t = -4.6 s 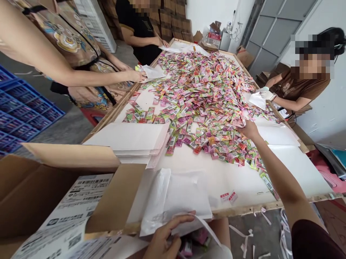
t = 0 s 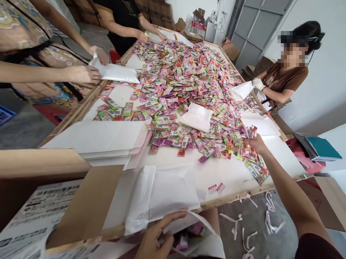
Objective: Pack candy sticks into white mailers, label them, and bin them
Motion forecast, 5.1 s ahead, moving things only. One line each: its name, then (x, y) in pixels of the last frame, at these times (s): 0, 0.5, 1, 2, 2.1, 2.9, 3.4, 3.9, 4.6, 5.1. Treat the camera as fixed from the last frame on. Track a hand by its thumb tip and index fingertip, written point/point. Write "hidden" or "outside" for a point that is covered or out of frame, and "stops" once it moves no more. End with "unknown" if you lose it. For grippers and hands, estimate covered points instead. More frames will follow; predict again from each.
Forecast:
white padded mailer: hidden (188, 236) (200, 227) (245, 185) (242, 185) (252, 172) (265, 175) (231, 203) (225, 207) (223, 217)
handful of candy sticks: (248, 135) (234, 137) (240, 148) (262, 191) (256, 186) (237, 175) hidden hidden hidden hidden
right hand: (240, 142)/(242, 140) (227, 141)/(229, 139) unknown

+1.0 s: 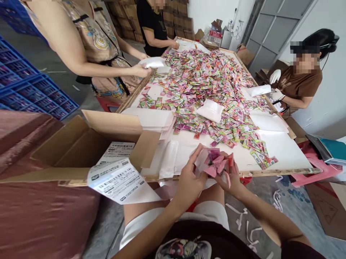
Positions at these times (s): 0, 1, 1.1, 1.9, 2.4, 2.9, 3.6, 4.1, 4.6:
white padded mailer: (208, 167) (242, 147) (240, 147) (249, 143) (257, 140) (233, 167) (228, 170) (225, 174) (226, 174)
handful of candy sticks: (241, 128) (251, 147) (248, 144) (237, 148) hidden hidden hidden hidden hidden
left hand: (210, 171)/(203, 146) (241, 145)/(245, 126) (243, 142)/(247, 126) (256, 132)/(259, 134) (266, 119)/(274, 126) (225, 180)/(220, 189) (218, 189)/(215, 195) (207, 187)/(205, 196) (207, 189)/(218, 189)

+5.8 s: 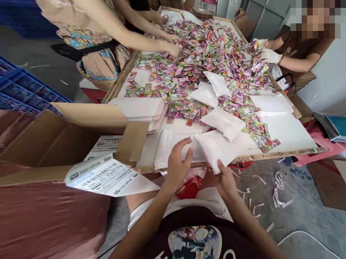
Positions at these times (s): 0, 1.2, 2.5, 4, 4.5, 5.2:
white padded mailer: (219, 149) (196, 156) stops
white padded mailer: (223, 123) (223, 123) (223, 123) (223, 123) (223, 124) (204, 133)
strip of shipping labels: (105, 177) (103, 181) (114, 187) (132, 179) (123, 172) (133, 161)
printed shipping label: hidden (106, 200) (174, 149) (159, 149) stops
printed shipping label: hidden hidden (81, 221) (203, 149) stops
printed shipping label: hidden hidden hidden (136, 184) (131, 182) (140, 170)
left hand: (192, 149)/(192, 143) (83, 238)/(113, 205) (97, 208)/(117, 189) (134, 178)/(144, 170) (146, 180)/(151, 169) (157, 172)/(155, 165)
right hand: (217, 159)/(215, 159) (136, 197)/(124, 195) (168, 157)/(167, 137) (205, 140)/(207, 131) (235, 128)/(242, 128) (184, 107)/(190, 111)

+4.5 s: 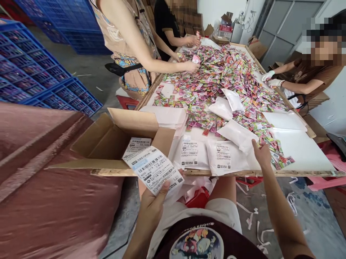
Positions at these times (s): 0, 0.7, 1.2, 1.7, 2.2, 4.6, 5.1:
white padded mailer: (238, 136) (225, 142) (211, 154) (211, 154) (211, 154) hidden hidden
white padded mailer: (221, 109) (221, 109) (221, 109) (221, 109) (221, 109) (221, 109) (214, 108)
strip of shipping labels: (154, 170) (161, 162) (154, 160) (136, 177) (151, 178) (148, 194) (148, 174)
printed shipping label: (163, 178) (170, 169) (173, 171) (221, 170) (207, 155) hidden hidden
printed shipping label: hidden hidden hidden hidden (158, 187) (103, 237) (143, 189)
left hand: (177, 178)/(178, 170) (184, 173)/(181, 167) (183, 190)/(182, 181) (147, 173)/(152, 163) (159, 174)/(162, 167) (145, 198)/(164, 193) (154, 184)/(163, 180)
right hand: (250, 141)/(256, 142) (209, 119)/(213, 123) (182, 170)/(176, 160) (222, 154)/(221, 158) (200, 165)/(201, 145) outside (212, 108)/(216, 111)

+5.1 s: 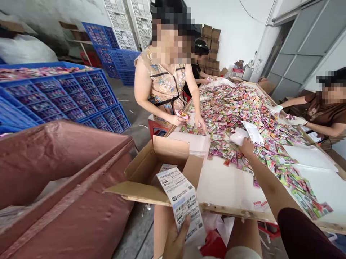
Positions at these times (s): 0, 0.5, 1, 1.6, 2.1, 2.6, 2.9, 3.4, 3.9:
white padded mailer: (239, 137) (234, 156) (237, 185) stops
white padded mailer: (253, 132) (253, 132) (253, 132) (253, 132) (253, 132) (254, 133) (258, 158) (270, 185) (270, 185)
strip of shipping labels: (183, 201) (189, 199) (189, 202) (170, 207) (182, 202) (185, 198) (191, 197) (202, 197) hidden
printed shipping label: (189, 219) (200, 210) (197, 209) (236, 172) (231, 182) stops
printed shipping label: hidden hidden hidden (180, 211) (190, 209) (194, 206) (199, 204) (216, 209) (284, 213)
left hand: (191, 214)/(194, 210) (198, 208)/(193, 199) (196, 222)/(198, 215) (175, 207)/(175, 203) (189, 204)/(187, 204) (191, 202)/(183, 196) (201, 203)/(189, 194) (226, 234)/(221, 222) unknown
right hand: (237, 137)/(240, 139) (233, 162)/(231, 156) (211, 215)/(202, 214) (232, 167)/(233, 167) (226, 169)/(229, 157) (256, 135)/(257, 139) (271, 167)/(272, 169) (243, 208)/(237, 203) (281, 201)/(279, 205)

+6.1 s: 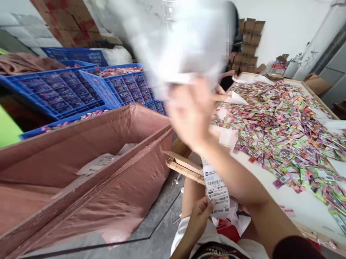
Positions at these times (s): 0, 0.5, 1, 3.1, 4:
strip of shipping labels: (216, 189) (211, 177) (211, 173) (207, 177) (209, 177)
printed shipping label: (219, 201) (216, 196) (220, 190) outside (268, 163)
left hand: (216, 201)/(221, 199) (212, 196)/(212, 194) (221, 191)/(218, 190) (210, 179)/(211, 178) (214, 179)/(213, 182)
right hand: (169, 107)/(166, 124) (258, 163)/(255, 162) (324, 180)/(322, 180) outside (262, 168)/(286, 170)

